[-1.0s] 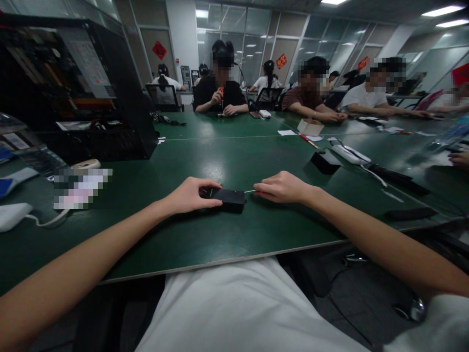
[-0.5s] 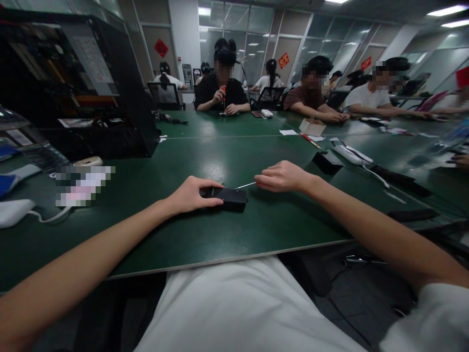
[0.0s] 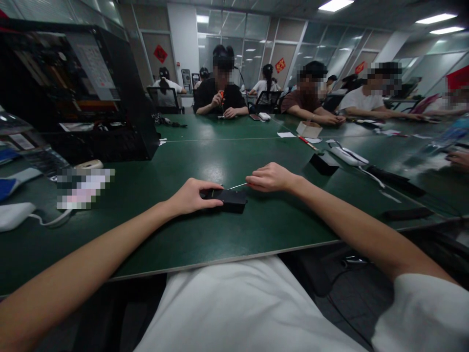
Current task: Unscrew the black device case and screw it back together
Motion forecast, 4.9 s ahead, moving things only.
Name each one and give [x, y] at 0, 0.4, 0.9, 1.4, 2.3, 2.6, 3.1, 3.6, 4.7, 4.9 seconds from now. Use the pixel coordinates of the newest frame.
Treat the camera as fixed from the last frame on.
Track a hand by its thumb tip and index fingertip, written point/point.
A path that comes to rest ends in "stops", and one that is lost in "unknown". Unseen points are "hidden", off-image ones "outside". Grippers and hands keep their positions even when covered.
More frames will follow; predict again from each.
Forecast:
orange and black screwdriver: [247, 183] [245, 186] [239, 187] [236, 188] [242, 189] [242, 189] [241, 189] [247, 177] hidden hidden
black device case lid: [228, 196] [229, 195] [229, 196] [229, 195] [230, 197] [230, 196] [230, 196] [228, 186] [218, 179] [215, 177]
left hand: [223, 204]/[224, 191] [223, 204]/[224, 191] [223, 204]/[224, 190] [223, 205]/[225, 190] [224, 207]/[227, 192] [224, 206]/[226, 191] [224, 204]/[226, 191] [223, 192]/[225, 184] [213, 175]/[214, 175] [211, 172]/[210, 174]
right hand: [250, 183]/[251, 181] [247, 187]/[247, 185] [244, 189]/[238, 189] [242, 192]/[234, 190] [244, 191]/[242, 189] [244, 191]/[243, 190] [244, 192]/[244, 191] [247, 182]/[243, 178] [235, 188]/[233, 187] [229, 208]/[226, 193]

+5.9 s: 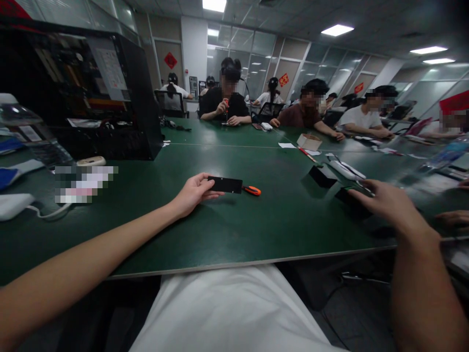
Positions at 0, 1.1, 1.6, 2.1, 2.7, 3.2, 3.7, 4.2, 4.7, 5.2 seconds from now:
orange and black screwdriver: [248, 190] [248, 190] [248, 190] [248, 190] [248, 190] [248, 190] [248, 190] [248, 190] [244, 184] [249, 173]
black device case lid: [225, 185] hidden [361, 193] [357, 193] [355, 192] [356, 192] [358, 192] [363, 192] stops
black device case with circuit board: [322, 177] [322, 177] [322, 177] [322, 177] [322, 177] [322, 177] [317, 171] [236, 199] [229, 206] [229, 206]
black device case lid: [325, 171] [325, 171] [325, 171] [325, 171] [325, 171] [325, 171] [318, 166] [237, 190] [231, 197] [229, 198]
left hand: [217, 182]/[215, 180] [226, 195]/[228, 193] [225, 194]/[227, 194] [225, 195]/[227, 196] [226, 196]/[227, 197] [226, 196]/[227, 199] [225, 196]/[226, 198] [216, 177]/[220, 177] [232, 204]/[233, 194] [233, 205]/[235, 197]

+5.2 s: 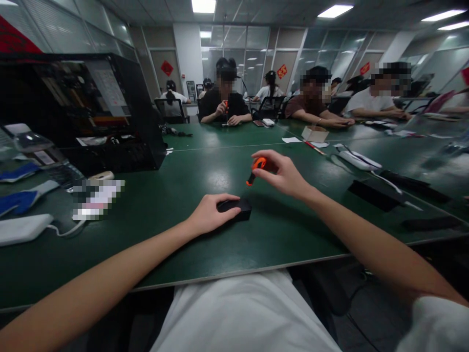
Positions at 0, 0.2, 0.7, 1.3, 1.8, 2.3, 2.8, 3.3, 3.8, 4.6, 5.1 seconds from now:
orange and black screwdriver: [253, 176] [256, 176] [251, 171] [246, 172] [247, 172] [246, 173] [247, 172] [247, 171] [247, 173] [246, 173] [240, 174]
right hand: [253, 171]/[251, 158] [250, 171]/[241, 161] [257, 162]/[246, 161] [249, 165]/[241, 166] [250, 165]/[241, 167] [249, 165]/[240, 165] [251, 162]/[241, 163] [251, 163]/[242, 161] [250, 164]/[242, 162] [251, 161]/[241, 164] [237, 167]/[229, 168]

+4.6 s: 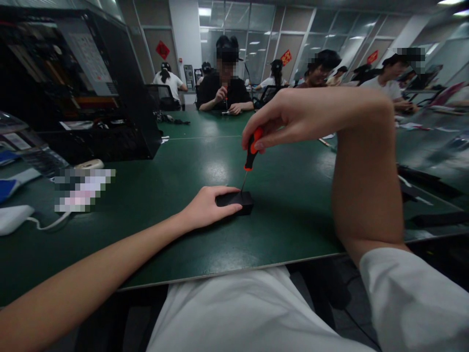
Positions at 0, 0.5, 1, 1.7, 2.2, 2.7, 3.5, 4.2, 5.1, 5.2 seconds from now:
left hand: [240, 207]/[241, 192] [237, 211]/[236, 194] [237, 210]/[237, 194] [237, 210]/[237, 195] [237, 208]/[239, 191] [235, 190]/[241, 179] [239, 204]/[249, 187] [237, 205]/[246, 190] [234, 209]/[237, 194] [234, 209]/[237, 195]
right hand: [256, 147]/[243, 152] [240, 154]/[230, 156] [237, 154]/[235, 155] [249, 157]/[235, 154] [250, 148]/[244, 150] [252, 143]/[243, 149] [252, 146]/[240, 149] [247, 145]/[245, 147] [249, 152]/[235, 152] [248, 154]/[235, 152]

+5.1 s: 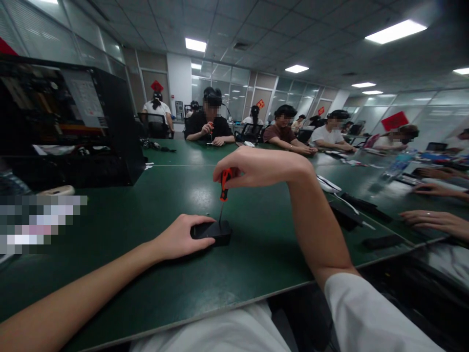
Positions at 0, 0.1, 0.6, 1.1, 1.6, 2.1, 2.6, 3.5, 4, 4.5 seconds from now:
orange and black screwdriver: [224, 193] [223, 192] [220, 194] [218, 198] [215, 201] [213, 203] [209, 204] [207, 204] [209, 205] [212, 203]
left hand: [214, 241]/[217, 224] [214, 241]/[218, 225] [215, 239]/[217, 224] [216, 241]/[219, 225] [216, 241]/[218, 225] [217, 240]/[219, 224] [213, 226]/[220, 218] [213, 224]/[217, 228] [214, 225]/[218, 226] [217, 238]/[219, 226]
right hand: [226, 187]/[214, 186] [224, 190]/[214, 186] [221, 188]/[214, 190] [220, 191]/[212, 195] [216, 195]/[210, 198] [216, 197]/[209, 200] [216, 199]/[207, 203] [214, 196]/[206, 203] [216, 200]/[209, 207] [215, 206]/[202, 208]

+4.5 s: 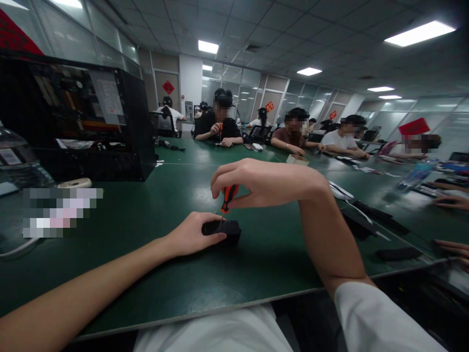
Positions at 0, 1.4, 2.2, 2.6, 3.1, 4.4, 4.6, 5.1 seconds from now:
orange and black screwdriver: [226, 201] [257, 213] [246, 217] [243, 218] [232, 218] [238, 207] [230, 210] [224, 212]
black device case with circuit board: [224, 235] [222, 237] [222, 238] [219, 236] [219, 236] [212, 234] stops
black device case lid: [223, 227] [221, 229] [221, 229] [219, 227] [218, 227] [207, 202] [201, 206] [204, 204]
left hand: [227, 237]/[228, 226] [224, 237]/[227, 226] [225, 236]/[227, 224] [221, 234]/[225, 221] [222, 236]/[226, 223] [210, 197]/[212, 212] [202, 191]/[207, 207] [209, 208]/[208, 207]
right hand: [229, 205]/[217, 205] [256, 215]/[258, 215] [242, 224]/[244, 221] [240, 225]/[239, 217] [233, 223]/[231, 218] [239, 213]/[235, 208] [235, 216]/[230, 210] [213, 250]/[202, 225]

